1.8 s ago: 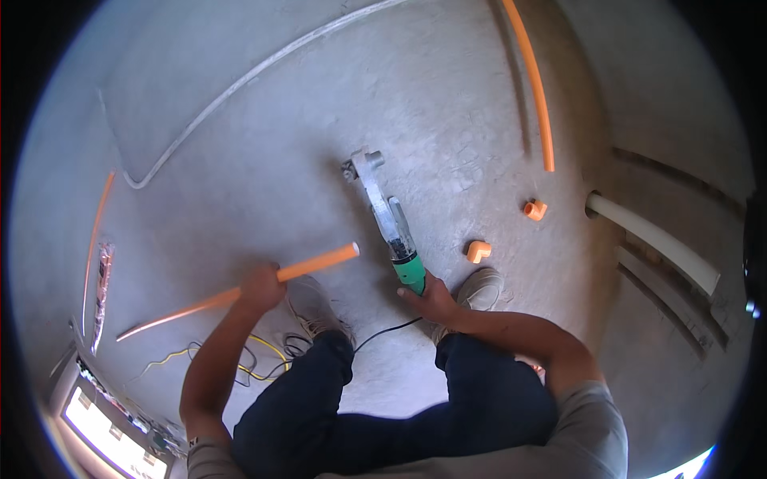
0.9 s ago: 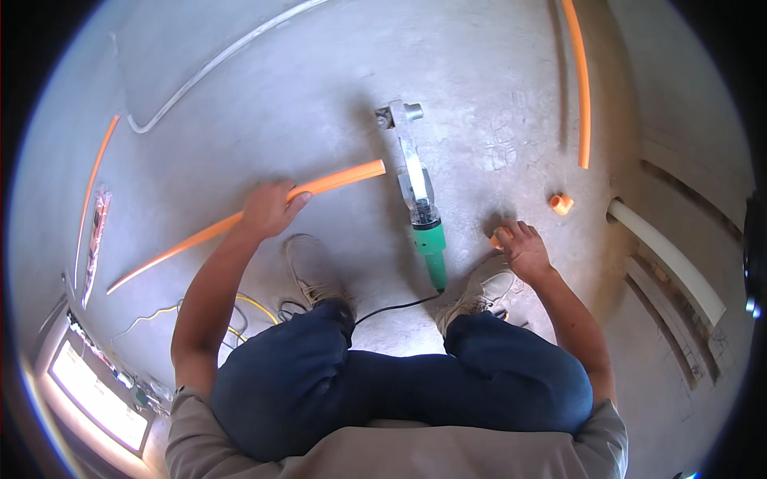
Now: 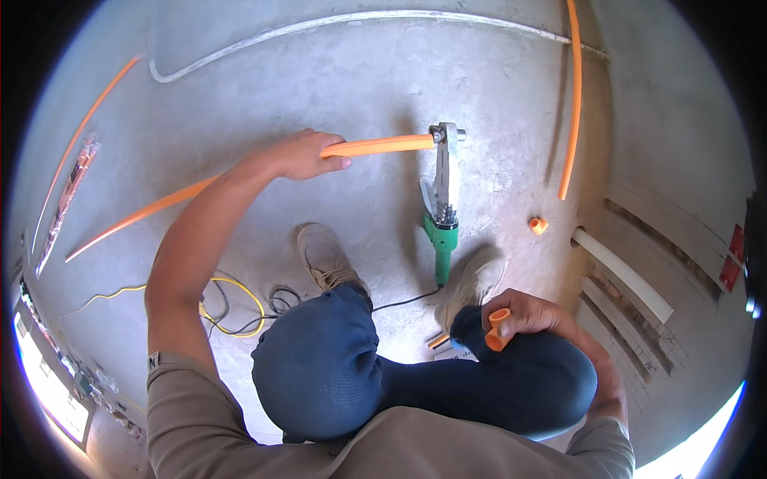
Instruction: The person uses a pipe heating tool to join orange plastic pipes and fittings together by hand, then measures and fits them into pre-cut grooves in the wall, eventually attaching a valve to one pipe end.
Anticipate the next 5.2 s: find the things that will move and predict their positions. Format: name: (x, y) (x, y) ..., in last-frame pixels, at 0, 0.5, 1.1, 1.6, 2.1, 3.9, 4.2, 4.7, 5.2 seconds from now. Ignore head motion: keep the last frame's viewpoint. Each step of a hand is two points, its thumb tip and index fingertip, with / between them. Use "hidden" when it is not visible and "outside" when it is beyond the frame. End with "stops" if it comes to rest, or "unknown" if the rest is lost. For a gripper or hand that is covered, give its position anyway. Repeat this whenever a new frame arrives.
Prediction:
orange plastic pipe: (213, 182) (226, 178) (275, 159) (280, 162) (269, 164) (279, 165) stops
orange elbow fitting: (497, 328) (485, 188) (472, 137) (473, 137) (469, 135) stops
left hand: (345, 163)/(335, 153) (320, 167)/(311, 161) (347, 156)/(332, 156) (350, 158)/(337, 158) (345, 159)/(333, 159) (347, 160)/(339, 160) stops
right hand: (489, 321)/(482, 319) (490, 215)/(470, 192) (465, 153)/(463, 136) (466, 152)/(460, 137) (462, 151)/(458, 136) (459, 151)/(457, 138) stops

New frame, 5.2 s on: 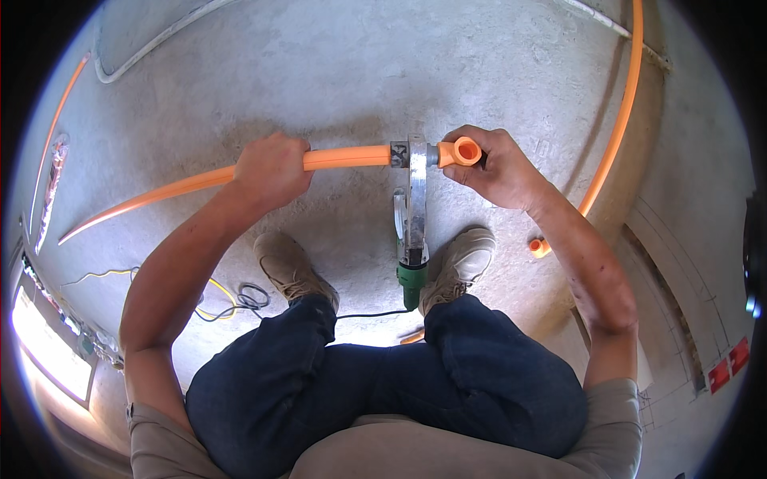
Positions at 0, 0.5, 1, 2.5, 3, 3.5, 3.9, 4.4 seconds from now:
orange plastic pipe: (223, 176) (222, 176) (223, 176) (181, 190) (204, 182) (218, 179) stops
left hand: (301, 160)/(298, 158) (305, 162)/(300, 161) (308, 163)/(300, 162) (330, 175)/(311, 169) (353, 179)/(318, 172) (347, 169)/(325, 162) (338, 167)/(324, 163) (340, 165)/(324, 165)

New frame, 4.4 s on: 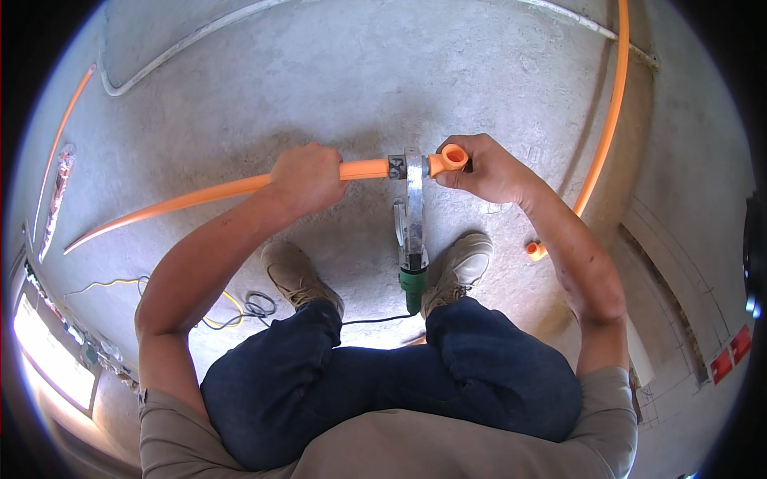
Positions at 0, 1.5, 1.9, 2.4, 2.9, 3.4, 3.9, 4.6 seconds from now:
orange plastic pipe: (232, 188) (235, 187) (233, 189) (200, 198) (234, 186) stops
left hand: (344, 176)/(328, 176) (346, 174)/(330, 173) (343, 174)/(327, 174) (358, 193)/(335, 186) (355, 179)/(338, 173) (349, 176)/(336, 173) stops

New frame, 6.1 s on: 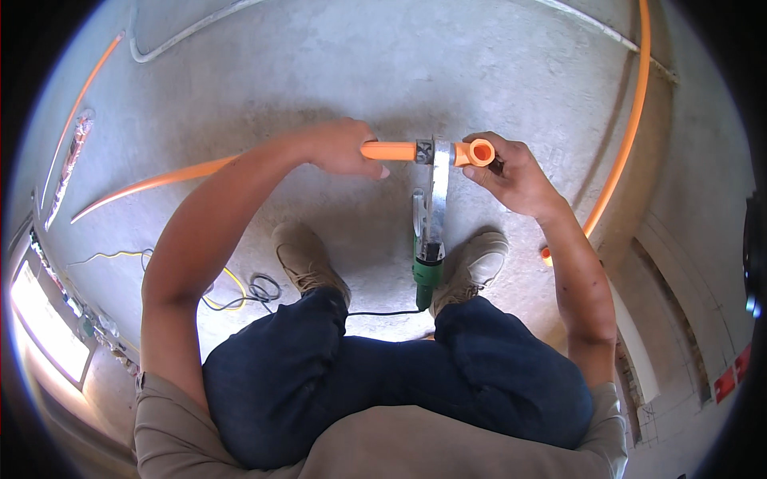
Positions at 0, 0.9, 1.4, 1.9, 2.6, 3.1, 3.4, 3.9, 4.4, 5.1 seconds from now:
orange plastic pipe: (221, 165) (231, 163) (231, 162) (230, 162) (232, 163) (233, 162) (233, 162) (233, 163) (241, 161) (245, 163)
left hand: (382, 172)/(361, 158) (388, 169)/(358, 160) (389, 172)/(359, 159) (388, 171)/(360, 158) (387, 172)/(359, 158) (386, 172)/(360, 155) (387, 172)/(359, 157) (386, 167)/(357, 159) (385, 168)/(362, 160) (370, 156)/(357, 146)
right hand: (465, 168)/(465, 145) (464, 167)/(467, 146) (464, 166)/(467, 147) (465, 167)/(468, 148) (462, 169)/(465, 144) (463, 169)/(464, 144) (464, 169)/(464, 144) (461, 167)/(463, 143) (460, 165)/(462, 148) (464, 142)/(458, 151)

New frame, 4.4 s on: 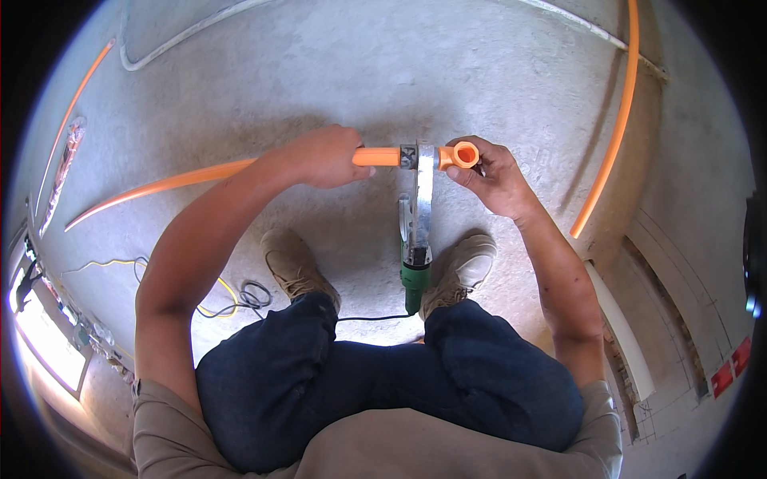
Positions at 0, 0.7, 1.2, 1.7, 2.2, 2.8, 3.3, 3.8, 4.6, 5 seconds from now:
orange plastic pipe: (228, 170) (232, 172) (234, 170) (219, 169) (221, 181) (217, 242) (205, 267) (204, 279) (216, 302) (220, 302)
orange elbow fitting: (459, 156) (456, 154) (460, 154) (460, 151) (467, 154) (477, 258) (455, 281) (448, 319) (453, 360) (454, 358)
left hand: (370, 174)/(347, 166) (355, 162)/(342, 152) (359, 174)/(341, 166) (345, 170)/(324, 165) (334, 179)/(318, 174) (331, 242)/(320, 226) (321, 255)/(305, 250) (319, 271)/(308, 264) (329, 311)/(321, 304) (331, 313)/(325, 302)
right hand: (445, 169)/(447, 152) (448, 145)/(443, 155) (446, 161)/(444, 149) (450, 149)/(445, 151) (463, 147)/(454, 150) (465, 265)/(462, 229) (435, 300)/(429, 255) (424, 332)/(430, 293) (418, 365)/(432, 334) (418, 363)/(433, 333)

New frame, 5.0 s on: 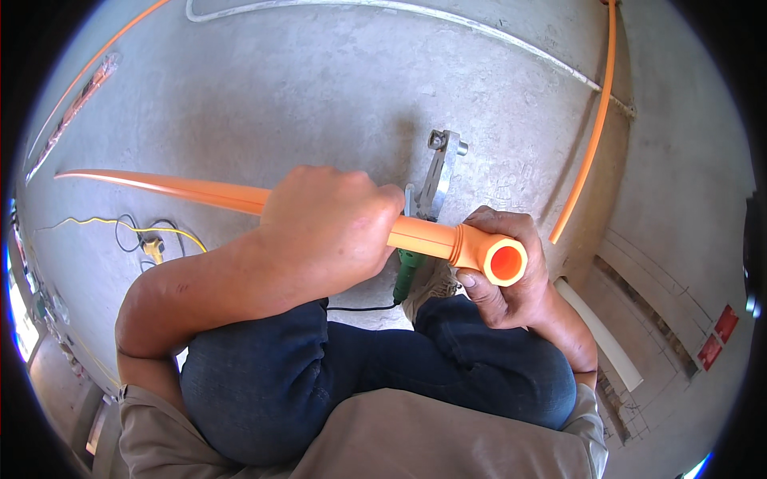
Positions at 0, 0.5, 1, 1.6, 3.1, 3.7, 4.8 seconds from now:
orange plastic pipe: (254, 201) (256, 200) (248, 160) (248, 174) (253, 168) (225, 159) (272, 159)
orange elbow fitting: (491, 254) (489, 250) (506, 200) (518, 212) (517, 207) (526, 216) (454, 180)
left hand: (365, 233)/(365, 216) (371, 231)/(371, 217) (353, 183)/(342, 170) (356, 183)/(346, 177) (365, 177)/(343, 175) (326, 171)/(309, 163) (344, 175)/(317, 158)
right hand: (453, 274)/(477, 220) (453, 267)/(474, 216) (505, 202)/(482, 191) (506, 216)/(491, 203) (500, 212)/(493, 200) (502, 231)/(515, 194) (479, 249)/(480, 221)

